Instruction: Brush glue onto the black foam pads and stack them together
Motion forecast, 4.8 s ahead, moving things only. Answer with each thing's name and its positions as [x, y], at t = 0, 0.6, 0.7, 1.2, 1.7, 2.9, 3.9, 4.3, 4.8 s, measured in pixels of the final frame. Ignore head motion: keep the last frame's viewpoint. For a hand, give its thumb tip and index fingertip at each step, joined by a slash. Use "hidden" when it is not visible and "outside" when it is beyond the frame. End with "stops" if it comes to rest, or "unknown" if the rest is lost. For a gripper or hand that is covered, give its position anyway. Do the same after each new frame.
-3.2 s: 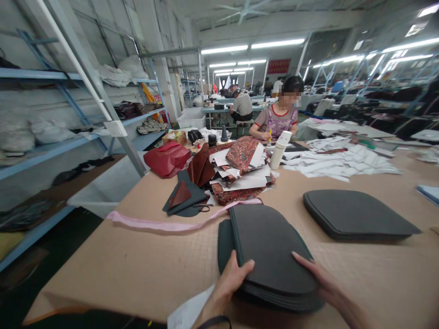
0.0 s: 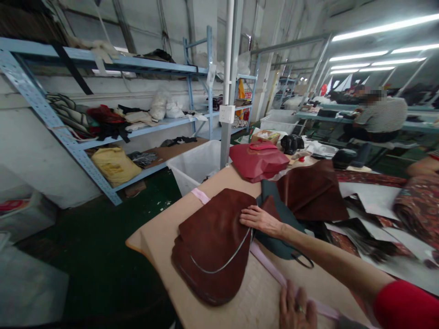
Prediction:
stack of black foam pads faced with brown leather: [215, 243] [219, 241] [219, 241] [218, 246] [222, 236] [216, 240] [218, 233] [223, 235] [217, 239]
right hand: [249, 226]/[238, 225] [243, 196]/[243, 191] [241, 195]/[242, 190] [238, 202]/[232, 199] [200, 242]/[204, 228] [238, 223]/[234, 211] [264, 266]/[258, 236] [273, 251]/[265, 248] [234, 219]/[226, 212]

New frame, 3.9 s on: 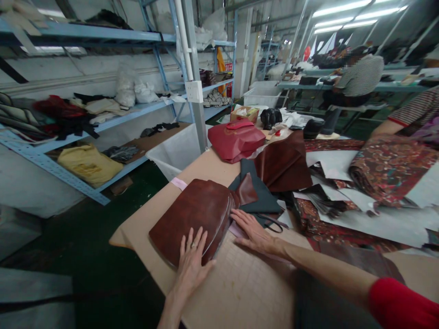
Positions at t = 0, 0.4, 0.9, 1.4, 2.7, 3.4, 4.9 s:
stack of black foam pads faced with brown leather: [193, 219] [196, 221] [194, 226] [199, 222] [161, 245] stops
black foam pad faced with brown leather: hidden hidden hidden hidden [203, 222] [206, 248] [199, 252]
left hand: [211, 257]/[207, 232] [195, 247]/[179, 228] [172, 254]/[162, 244] [202, 259]/[207, 249] [141, 287]/[149, 255] [171, 256]/[174, 244] [140, 260]/[146, 255]
right hand: [236, 241]/[231, 216] [243, 228]/[237, 226] [208, 204]/[201, 199] [216, 241]/[208, 246] [217, 193]/[218, 185] [228, 219]/[226, 217] [231, 225]/[229, 224]

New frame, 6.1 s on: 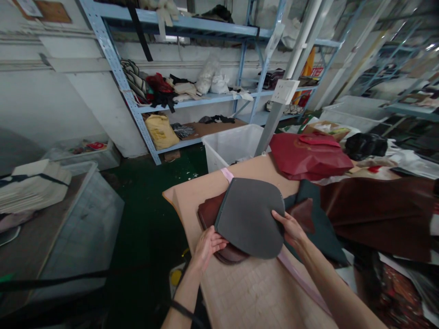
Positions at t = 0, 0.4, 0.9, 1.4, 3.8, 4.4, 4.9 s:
stack of black foam pads faced with brown leather: [211, 218] [211, 218] [211, 218] [211, 218] [237, 224] [239, 223] [241, 212]
black foam pad faced with brown leather: [251, 217] [251, 217] [249, 217] [271, 179] hidden hidden hidden
left hand: [214, 226]/[221, 231] [219, 230]/[217, 233] [223, 230]/[217, 224] [201, 225]/[195, 220] unknown
right hand: [271, 212]/[270, 210] [270, 212]/[270, 211] [272, 211]/[271, 211] [301, 163]/[300, 160] [264, 227]/[267, 216] [263, 195]/[268, 196] [277, 194]/[274, 183]

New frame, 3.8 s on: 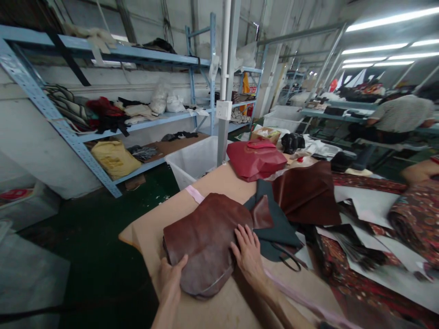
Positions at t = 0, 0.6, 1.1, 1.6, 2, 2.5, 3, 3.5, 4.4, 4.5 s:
stack of black foam pads faced with brown leather: [208, 247] [210, 245] [208, 234] [214, 227] [217, 227] [214, 228] [209, 218] [201, 218] [207, 219] [206, 218]
right hand: [233, 241]/[234, 228] [228, 207]/[234, 206] [234, 205]/[233, 194] [247, 223]/[244, 203] [249, 227]/[243, 208] [247, 227]/[243, 210] [244, 212]/[240, 197] [225, 196]/[223, 193] [228, 190]/[228, 191] [238, 209]/[238, 200]

